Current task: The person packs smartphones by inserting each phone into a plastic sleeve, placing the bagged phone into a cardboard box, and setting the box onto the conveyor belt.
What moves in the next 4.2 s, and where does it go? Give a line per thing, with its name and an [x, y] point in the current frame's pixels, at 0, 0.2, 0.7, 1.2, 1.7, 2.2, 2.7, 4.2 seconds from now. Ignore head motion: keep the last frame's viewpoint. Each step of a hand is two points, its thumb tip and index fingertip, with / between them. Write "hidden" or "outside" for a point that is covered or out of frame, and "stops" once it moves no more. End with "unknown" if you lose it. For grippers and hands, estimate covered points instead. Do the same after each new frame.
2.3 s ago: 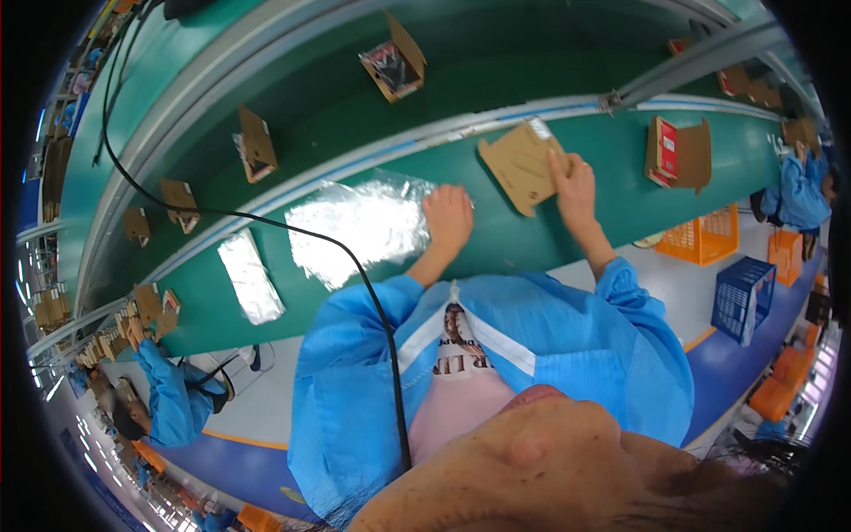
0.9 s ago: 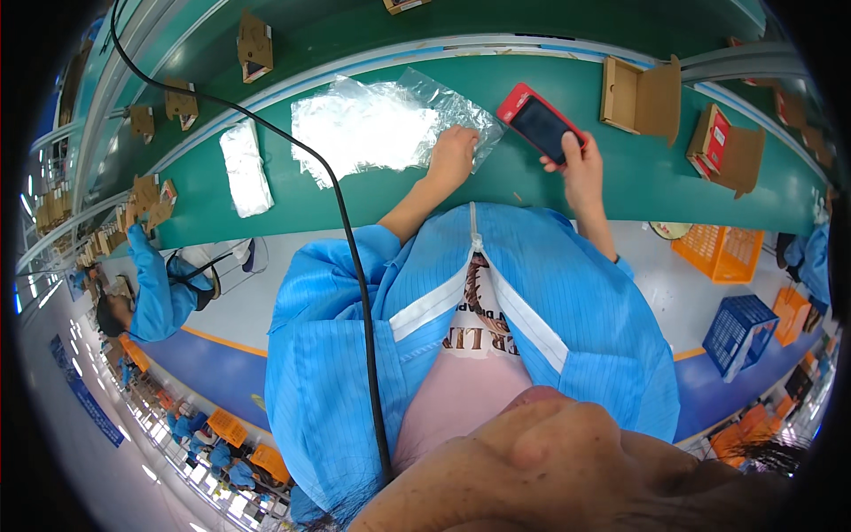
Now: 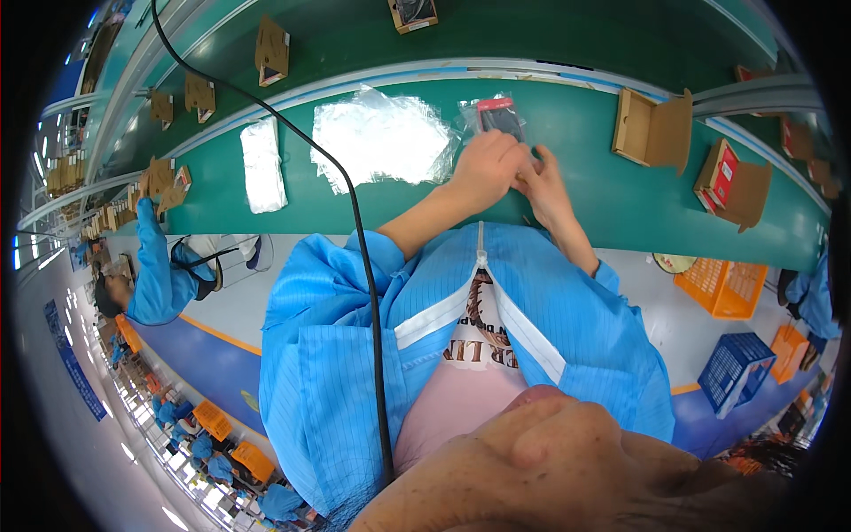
brown cardboard box: [652, 129] [652, 129] [652, 129] [650, 126] [568, 117] [565, 112] [470, 14] [470, 14]
red smartphone: [499, 125] [507, 122] [519, 106] [557, 87] [556, 121] [550, 114] [474, 15] [474, 15]
clear plastic sleeve: [491, 122] [497, 118] [511, 106] [562, 85] [556, 121] [550, 114] [474, 15] [474, 15]
clear plastic sleeve: hidden hidden [510, 152] [510, 152] [510, 152] [510, 152] [511, 127] [499, 104]
left hand: [517, 169]/[522, 157] [509, 166]/[512, 156] [506, 99]/[512, 106] [544, 97]/[551, 77] [551, 135]/[541, 120] [520, 105]/[521, 91] [501, 103]/[496, 99] [508, 138]/[507, 132]
right hand: [521, 156]/[525, 146] [515, 142]/[525, 123] [543, 138]/[547, 110] [658, 146]/[661, 147] [582, 141]/[582, 135] [586, 129]/[587, 126] [514, 118]/[528, 90] [523, 138]/[526, 151]

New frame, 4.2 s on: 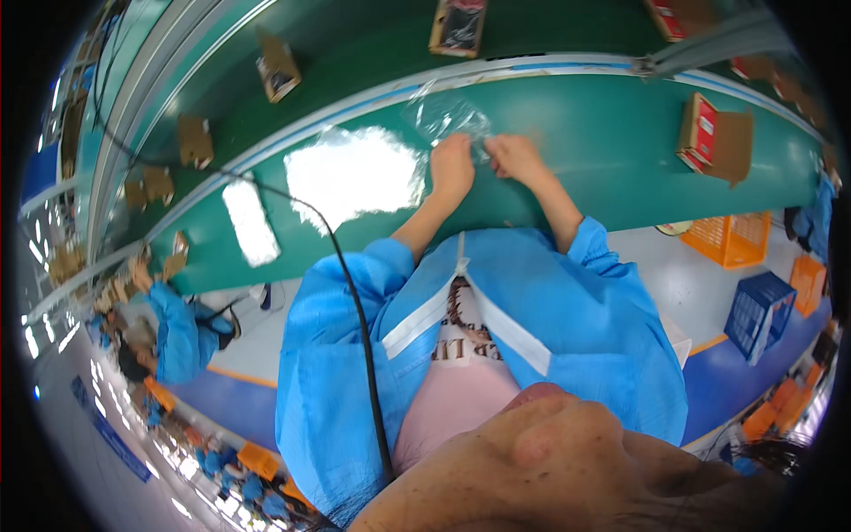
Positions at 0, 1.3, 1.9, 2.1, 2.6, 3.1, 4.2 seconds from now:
brown cardboard box: [675, 16] [629, 14] [529, 119] [525, 125] [612, 110] stops
red smartphone: hidden hidden hidden hidden [538, 123] [537, 128] [496, 157]
left hand: [470, 148]/[467, 143] [481, 168]/[480, 159] [478, 157]/[476, 151] [478, 157]/[476, 151] [478, 157]/[476, 154] [478, 154]/[476, 151] [448, 150]/[447, 148]
right hand: [484, 145]/[490, 157] [642, 19]/[653, 22] [571, 142]/[558, 118] [566, 149]/[558, 126] [574, 154]/[592, 151] [547, 123]/[556, 110] [520, 164]/[514, 173]

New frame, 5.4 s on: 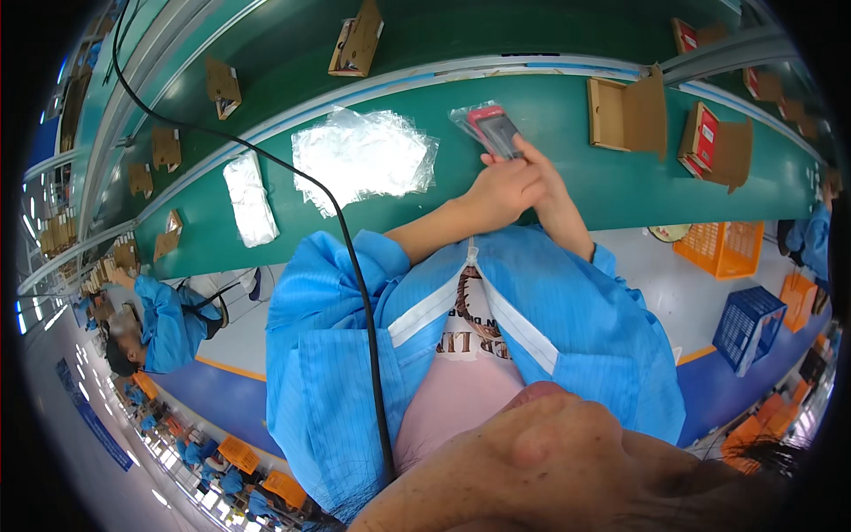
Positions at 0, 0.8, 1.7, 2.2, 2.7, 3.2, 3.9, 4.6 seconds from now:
brown cardboard box: [628, 113] [628, 113] [514, 115] [511, 82] outside stops
brown cardboard box: hidden hidden [679, 33] [679, 33] [679, 33] [648, 23] [544, 127] [621, 128]
red smartphone: [496, 134] [459, 77] [505, 116] [522, 82] [350, 42] stops
clear plastic sleeve: [488, 130] [465, 80] [507, 116] [526, 82] [350, 42] stops
left hand: [531, 194]/[541, 188] [444, 88]/[443, 81] [495, 126]/[485, 108] [486, 138]/[485, 112] [501, 137]/[497, 110] [503, 140]/[498, 112] [475, 126]/[473, 108] [466, 186]/[466, 163]
right hand: [521, 165]/[517, 140] [636, 172]/[659, 171] [532, 140]/[536, 142] [533, 94]/[533, 97] [610, 36]/[631, 44] [651, 43]/[662, 54] [580, 157]/[567, 133] [548, 169]/[554, 185]

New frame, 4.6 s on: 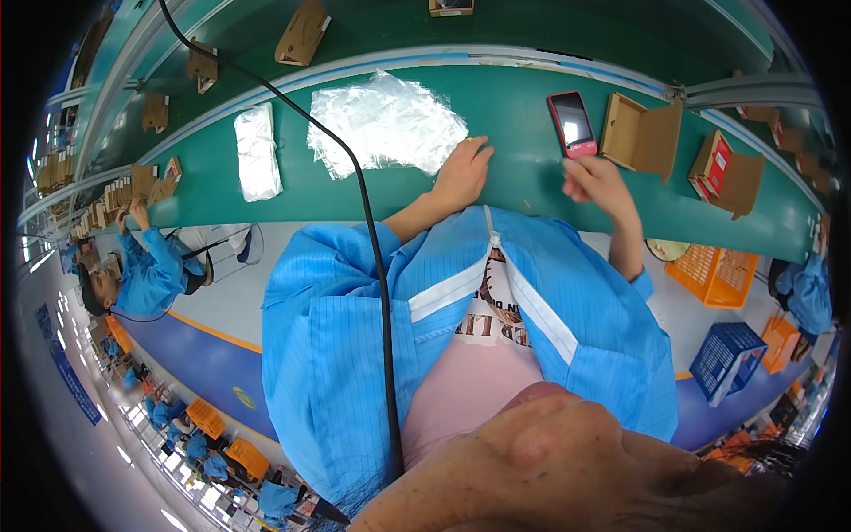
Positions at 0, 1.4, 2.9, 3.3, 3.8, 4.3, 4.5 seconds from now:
brown cardboard box: [640, 134] [640, 134] [640, 134] [640, 134] [640, 134] [573, 110] [567, 113]
red smartphone: [572, 125] [563, 121] [518, 127] [549, 130] [510, 99] [566, 140] [557, 124]
clear plastic sleeve: hidden [452, 107] [512, 122] [546, 127] [517, 108] [562, 133] [555, 124]
left hand: [482, 168]/[486, 146] [479, 134]/[477, 131] [530, 166]/[539, 156] [538, 153]/[536, 150] [505, 101]/[506, 98] [547, 136]/[561, 122] [548, 133]/[538, 124]
right hand: [568, 164]/[570, 181] [575, 103]/[583, 97] [553, 155]/[533, 158] [553, 150]/[550, 147] [612, 194]/[618, 189] [582, 146]/[582, 145] [578, 143]/[579, 137]

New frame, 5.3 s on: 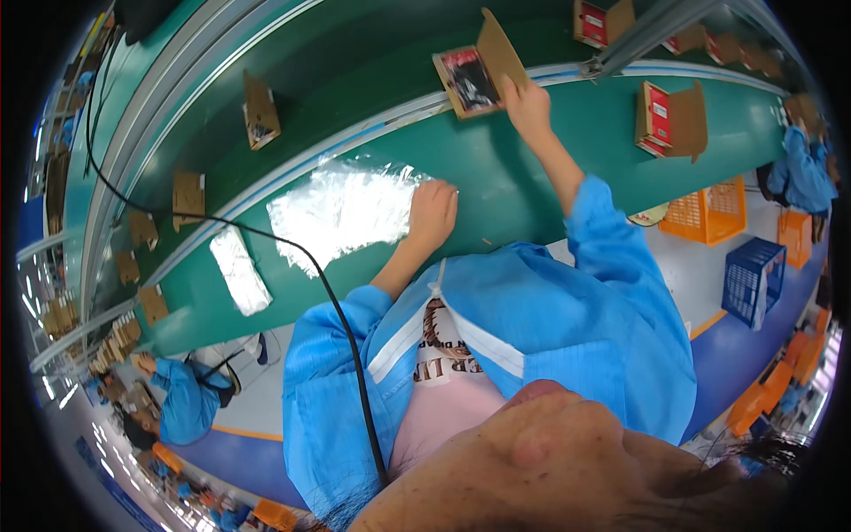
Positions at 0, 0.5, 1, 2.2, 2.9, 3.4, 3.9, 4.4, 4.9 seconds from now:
brown cardboard box: [479, 73] [332, 59] stops
brown cardboard box: [601, 23] [601, 23] [577, 14] [585, 127] [585, 127] [585, 127] [585, 127] [585, 127] [525, 136]
red smartphone: [468, 80] [328, 59] stops
red smartphone: hidden hidden hidden [510, 140] [468, 181] [467, 193] [476, 181] [443, 158] [467, 118]
clear plastic sleeve: [468, 80] [328, 59] stops
clear plastic sleeve: hidden [401, 177] [397, 161] [408, 168] [401, 165] [413, 166] [469, 181] [453, 169] [467, 118]
left hand: [457, 199]/[453, 186] [438, 205]/[436, 201] [444, 201]/[440, 195] [441, 196]/[440, 191] [441, 186]/[440, 185] [452, 193]/[454, 179] [491, 227]/[495, 214] [429, 157]/[433, 156] [445, 142]/[448, 119]
right hand: [506, 81]/[510, 80] [566, 47]/[596, 48] [584, 38]/[587, 55] [515, 149]/[527, 128] [495, 188]/[494, 184] [482, 197]/[486, 208] [489, 198]/[476, 195] [530, 203]/[526, 199] [543, 150]/[545, 170]

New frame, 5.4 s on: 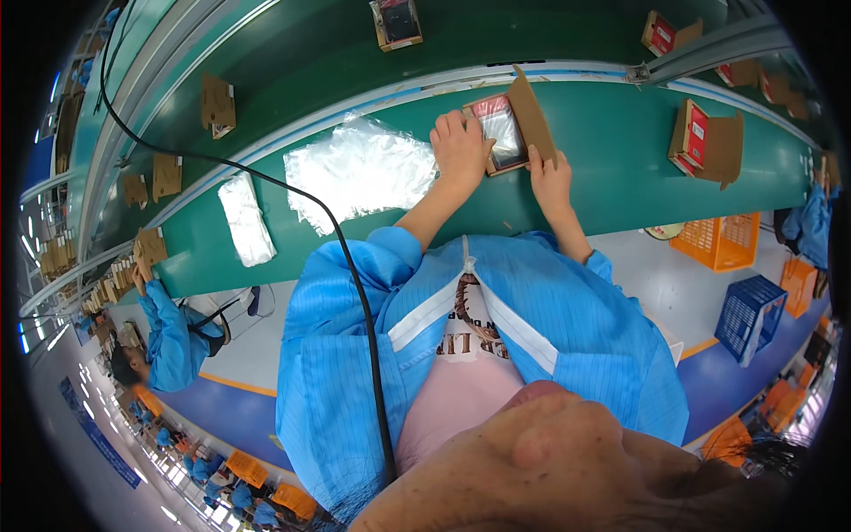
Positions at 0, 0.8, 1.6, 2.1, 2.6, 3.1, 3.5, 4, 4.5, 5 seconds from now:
brown cardboard box: [512, 126] [436, 11] stops
brown cardboard box: [669, 33] [669, 33] [641, 25] [550, 99] [581, 109] [599, 122] stops
red smartphone: [499, 132] [455, 1] stops
red smartphone: hidden hidden hidden hidden [524, 139] [524, 139] [523, 138] [518, 131] [475, 172] [458, 153]
clear plastic sleeve: [499, 132] [455, 1] stops
clear plastic sleeve: hidden hidden hidden hidden hidden [393, 147] [406, 137] stops
left hand: [493, 140]/[479, 124] [488, 134]/[480, 106] [492, 142]/[488, 115] [488, 136]/[483, 112] [468, 124]/[469, 110] [434, 166]/[428, 163] [447, 157]/[436, 152] [449, 162]/[447, 161] [434, 154]/[435, 150] [465, 177]/[467, 165]
right hand: [534, 149]/[535, 153] [530, 26]/[536, 29] [641, 42]/[641, 51] [593, 131]/[587, 101] [603, 135]/[603, 127] [542, 144]/[552, 153] [506, 132]/[518, 95] [527, 116]/[529, 112] [493, 185]/[501, 179] [476, 170]/[481, 160]

